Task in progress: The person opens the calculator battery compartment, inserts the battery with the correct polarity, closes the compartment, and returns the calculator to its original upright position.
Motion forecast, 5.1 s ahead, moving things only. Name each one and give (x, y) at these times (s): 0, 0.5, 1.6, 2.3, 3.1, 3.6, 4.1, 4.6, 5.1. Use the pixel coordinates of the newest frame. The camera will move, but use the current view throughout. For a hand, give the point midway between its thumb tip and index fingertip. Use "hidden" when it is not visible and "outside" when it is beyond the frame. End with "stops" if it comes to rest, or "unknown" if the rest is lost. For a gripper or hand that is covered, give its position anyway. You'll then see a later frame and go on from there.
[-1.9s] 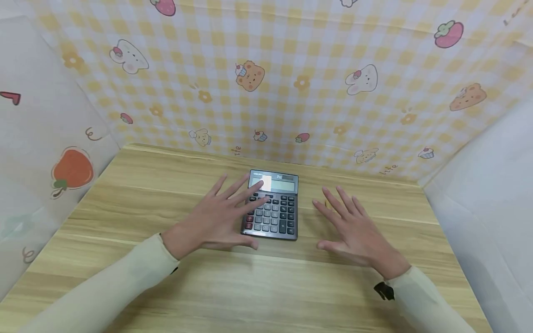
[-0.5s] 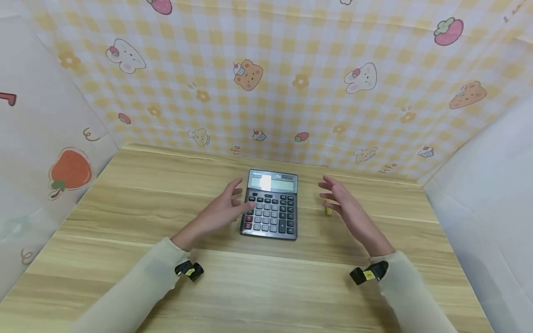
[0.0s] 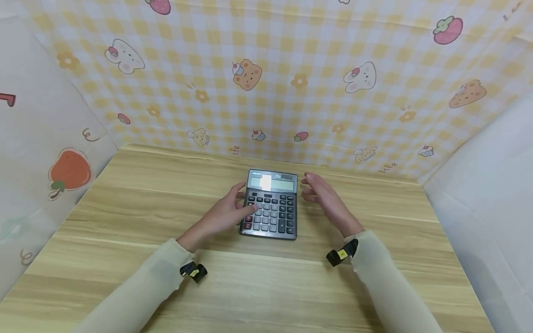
gray and black calculator: (270, 205) (270, 205) (271, 208) (272, 219) (272, 228) stops
left hand: (247, 193) (247, 193) (249, 198) (250, 211) (246, 239) (239, 230) (231, 235) (233, 234) (237, 235)
right hand: (304, 174) (296, 173) (294, 175) (297, 185) (301, 195) (304, 200) (307, 205) (308, 213) (309, 214)

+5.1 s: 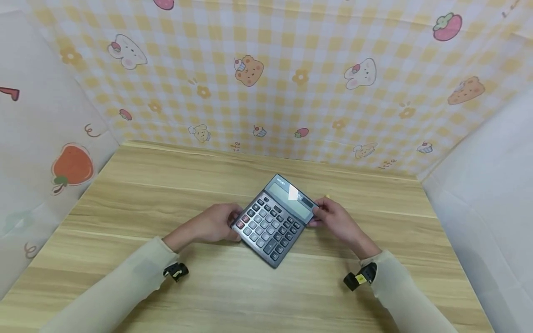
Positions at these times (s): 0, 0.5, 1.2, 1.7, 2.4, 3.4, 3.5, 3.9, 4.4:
gray and black calculator: (275, 220) (274, 215) (277, 206) (278, 206) (278, 205) (281, 216) (281, 217) (282, 220) (280, 228)
left hand: (238, 230) (239, 220) (243, 214) (245, 216) (251, 217) (254, 227) (252, 230) (250, 232) (245, 235)
right hand: (310, 209) (313, 207) (317, 202) (317, 199) (322, 195) (321, 199) (320, 200) (317, 202) (314, 212)

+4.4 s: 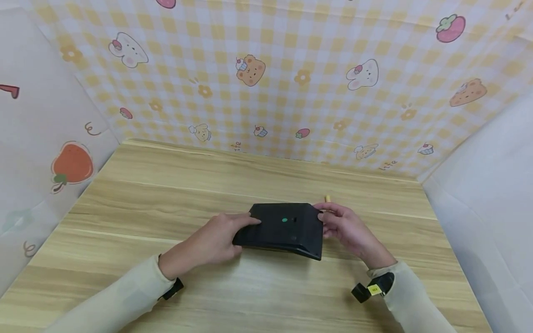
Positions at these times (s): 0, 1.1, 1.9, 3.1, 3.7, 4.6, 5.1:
black battery cover: (300, 223) (297, 232) stops

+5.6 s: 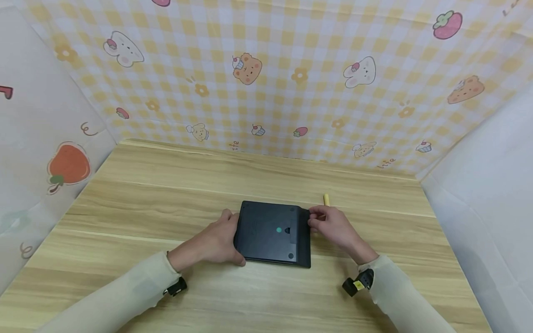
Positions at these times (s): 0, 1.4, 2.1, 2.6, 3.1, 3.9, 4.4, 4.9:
left hand: (240, 240) (256, 230) (260, 236) stops
right hand: (307, 217) (289, 235) (282, 235) (281, 234) (281, 233) (282, 235) (286, 238) (288, 237)

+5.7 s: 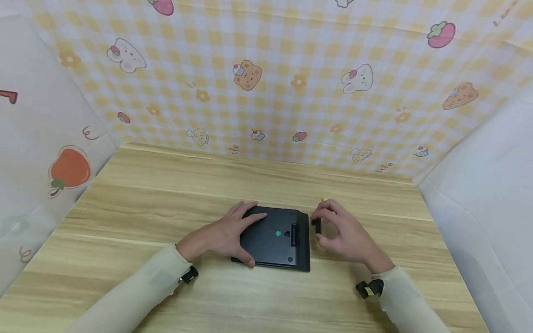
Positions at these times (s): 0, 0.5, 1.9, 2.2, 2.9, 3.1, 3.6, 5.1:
black battery cover: (317, 226) (336, 220) (346, 215) stops
right hand: (313, 229) (332, 223) (341, 218) (341, 218) (334, 208) (330, 205) (324, 206) (318, 206)

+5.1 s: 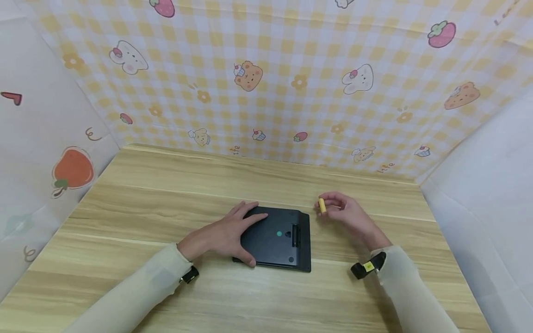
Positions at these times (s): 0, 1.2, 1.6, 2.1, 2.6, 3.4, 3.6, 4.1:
yellow battery: (322, 205) (305, 224) (302, 229) (298, 230) stops
right hand: (319, 207) (303, 223) (297, 228) (293, 229) (290, 228) (291, 227) (291, 228) (293, 231)

